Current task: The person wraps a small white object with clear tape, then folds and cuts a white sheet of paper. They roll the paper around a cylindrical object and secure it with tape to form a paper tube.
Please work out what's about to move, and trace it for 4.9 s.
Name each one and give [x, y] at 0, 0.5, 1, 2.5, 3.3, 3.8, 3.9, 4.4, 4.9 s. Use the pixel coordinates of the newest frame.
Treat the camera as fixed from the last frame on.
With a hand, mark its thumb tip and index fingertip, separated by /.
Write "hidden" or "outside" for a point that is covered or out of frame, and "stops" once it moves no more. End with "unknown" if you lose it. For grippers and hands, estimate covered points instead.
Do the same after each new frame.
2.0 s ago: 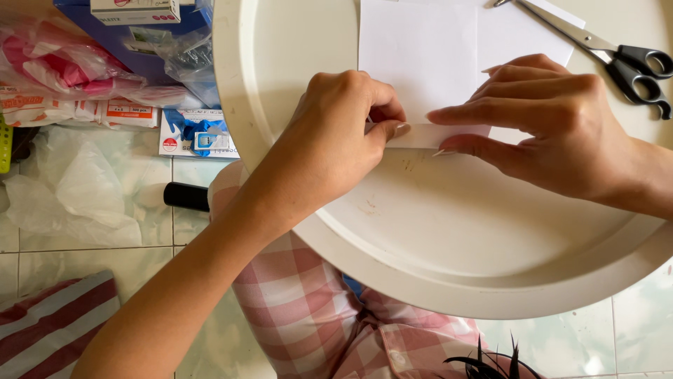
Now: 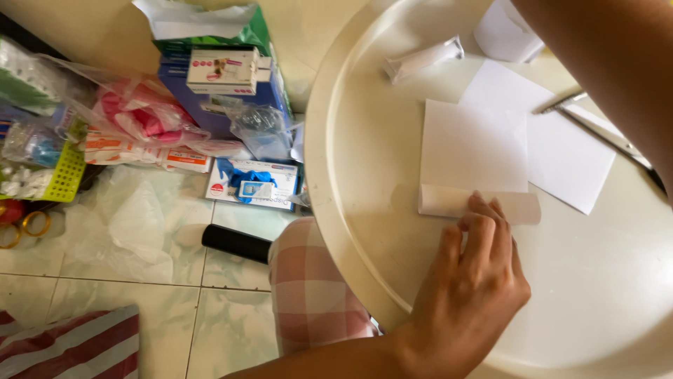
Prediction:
white paper with rolled edge: [475, 160] [481, 151] [483, 145] [476, 154] [475, 154] [491, 150] stops
strip of clear tape: hidden hidden hidden [474, 192] [471, 193] [483, 177] [480, 177] [488, 180] hidden
left hand: [483, 239]/[495, 199] [490, 230]/[495, 190] [501, 211]/[495, 185] [509, 200]/[499, 192] [508, 201]/[500, 183] [506, 187]/[501, 191] [501, 187]/[496, 197] [509, 210]/[494, 210] [494, 185]/[503, 185]

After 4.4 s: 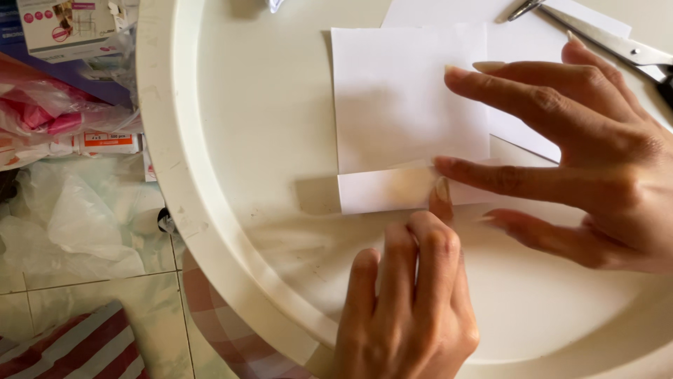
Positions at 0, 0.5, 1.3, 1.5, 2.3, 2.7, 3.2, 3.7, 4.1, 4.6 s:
white paper with rolled edge: [412, 121] [417, 118] [411, 120] [410, 122] [402, 164] [399, 173] [407, 207] [411, 220] [411, 238] [415, 239]
left hand: [436, 240]/[422, 225] [416, 190]/[433, 184] [397, 185]/[421, 171] [383, 201]/[410, 165] [397, 250]/[403, 196] [317, 254]/[382, 227] [343, 272]/[376, 276] [461, 351]/[403, 274] [406, 305]/[407, 287] [409, 305]/[407, 329]
right hand: [487, 213]/[439, 172] [455, 195]/[450, 168] [450, 202]/[427, 158] [449, 203]/[436, 154] [471, 246]/[462, 192] [471, 259]/[471, 199] [470, 275]/[473, 236] [478, 291]/[484, 246] [489, 332]/[482, 284] [574, 272]/[484, 286]

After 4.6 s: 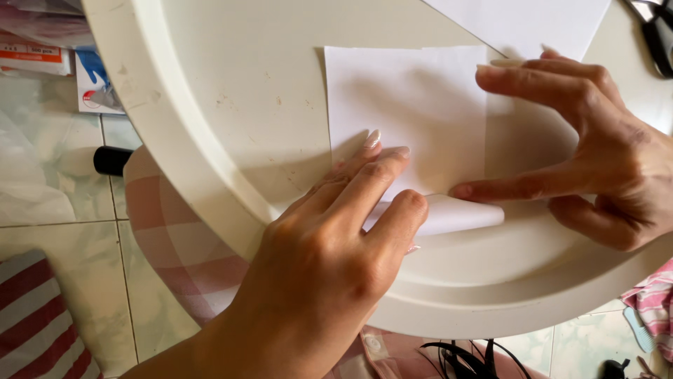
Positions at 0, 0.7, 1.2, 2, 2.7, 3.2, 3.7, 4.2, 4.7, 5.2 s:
left hand: [398, 203]/[398, 218] [390, 179]/[401, 204] [385, 201]/[398, 220] [406, 213]/[412, 212] [443, 210]/[435, 166] [453, 233]/[412, 176] [458, 235]/[416, 175] [464, 231]/[421, 172] [404, 219]/[405, 173] [411, 217]/[408, 181]
right hand: [561, 179]/[471, 194] [529, 197]/[448, 177] [508, 151]/[453, 186] [482, 187]/[491, 201] [472, 178]/[486, 183] [474, 186]/[484, 188] [473, 154]/[483, 154] [455, 185]/[477, 189] [461, 185]/[472, 185] [466, 184]/[477, 195]

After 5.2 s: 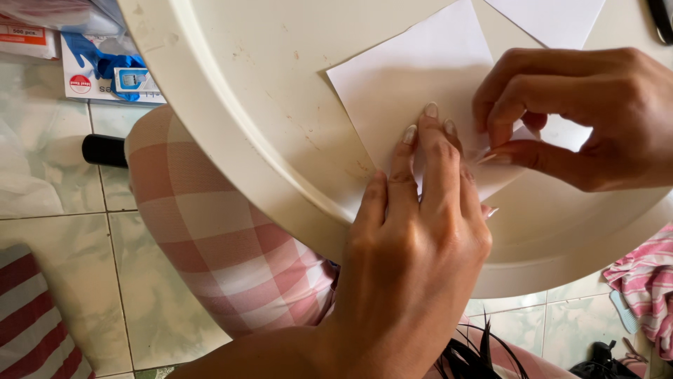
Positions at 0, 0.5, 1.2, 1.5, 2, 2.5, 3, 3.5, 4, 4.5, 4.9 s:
white paper with rolled edge: [429, 97] [434, 96] [431, 98] [439, 97] [453, 96] [453, 99] [466, 96] [462, 92] [468, 90] [459, 90] [456, 86]
strip of clear tape: [478, 159] [474, 156] [488, 170] [502, 169] [503, 166] [500, 159] [498, 153] [483, 155] [486, 147] [484, 144] [485, 134]
left hand: [442, 168]/[437, 133] [481, 184]/[441, 131] [466, 187]/[441, 127] [498, 178]/[454, 134] [491, 181]/[462, 191] [490, 205]/[458, 180] [471, 194]/[446, 166] [460, 185]/[430, 174] [447, 109]/[455, 121] [487, 183]/[478, 160] [471, 156]/[465, 154]
right hand: [491, 140]/[502, 151] [479, 149]/[524, 89] [514, 165]/[541, 104] [534, 158]/[555, 72] [522, 179]/[577, 69] [529, 187]/[545, 78] [526, 173]/[536, 90] [508, 172]/[522, 79] [503, 169]/[514, 81] [500, 158]/[503, 80] [510, 159]/[503, 81]

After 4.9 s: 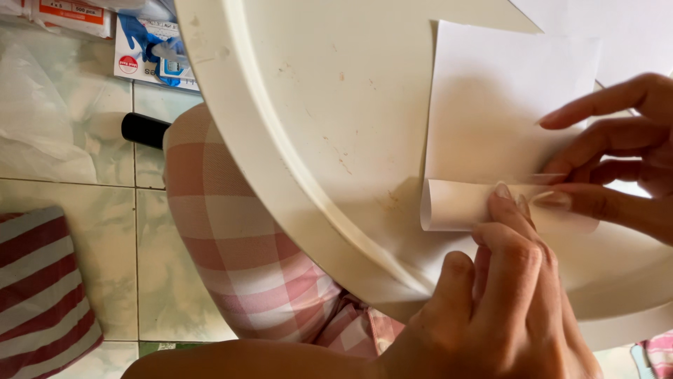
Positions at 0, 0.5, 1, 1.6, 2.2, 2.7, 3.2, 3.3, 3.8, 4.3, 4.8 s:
white paper with rolled edge: [507, 128] [505, 131] [514, 127] [525, 122] [532, 122] [545, 123] [553, 122] [554, 122] [561, 127] [552, 135] [554, 137]
left hand: [518, 214]/[510, 208] [496, 218]/[495, 202] [523, 226]/[513, 188] [550, 213]/[523, 171] [576, 193]/[535, 193] [563, 191]/[545, 193] [518, 197]/[526, 235] [509, 192]/[528, 221] [505, 184]/[507, 229] [491, 196]/[518, 239] [481, 194]/[512, 243]
right hand: [552, 208]/[557, 125] [562, 217]/[566, 116] [587, 245]/[564, 186] [531, 212]/[524, 178] [561, 241]/[537, 174] [547, 228]/[563, 199] [539, 223]/[563, 208] [533, 223]/[566, 212] [560, 207]/[565, 210] [551, 228]/[569, 216] [596, 229]/[592, 210]

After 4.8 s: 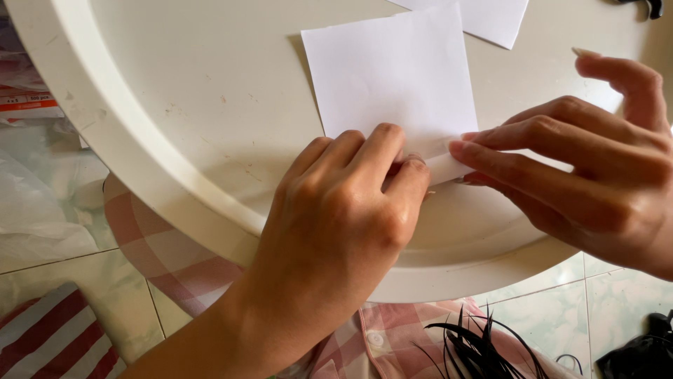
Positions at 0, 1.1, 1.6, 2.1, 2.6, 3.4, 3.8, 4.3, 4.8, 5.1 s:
white paper with rolled edge: [394, 97] [381, 103] [393, 96] [391, 98] [395, 88] [425, 94] [434, 105] [428, 97] [448, 119] [434, 116]
flat white paper sheet: [486, 15] [486, 15] [486, 15] [486, 15] [486, 15] [451, 7] outside stops
left hand: [353, 165]/[385, 201] [379, 204]/[372, 161] [361, 147]/[375, 194] [313, 123]/[359, 128] [348, 133]/[345, 160] [332, 127]/[369, 157] [340, 142]/[412, 140] [368, 135]/[424, 136] [372, 165]/[424, 149] [391, 177]/[401, 180]
right hand: [466, 166]/[454, 150] [427, 169]/[412, 156] [428, 166]/[437, 156] [436, 145]/[424, 128] [441, 142]/[433, 111] [482, 106]/[502, 47] [469, 94]/[492, 58] [450, 79]/[474, 49] unknown

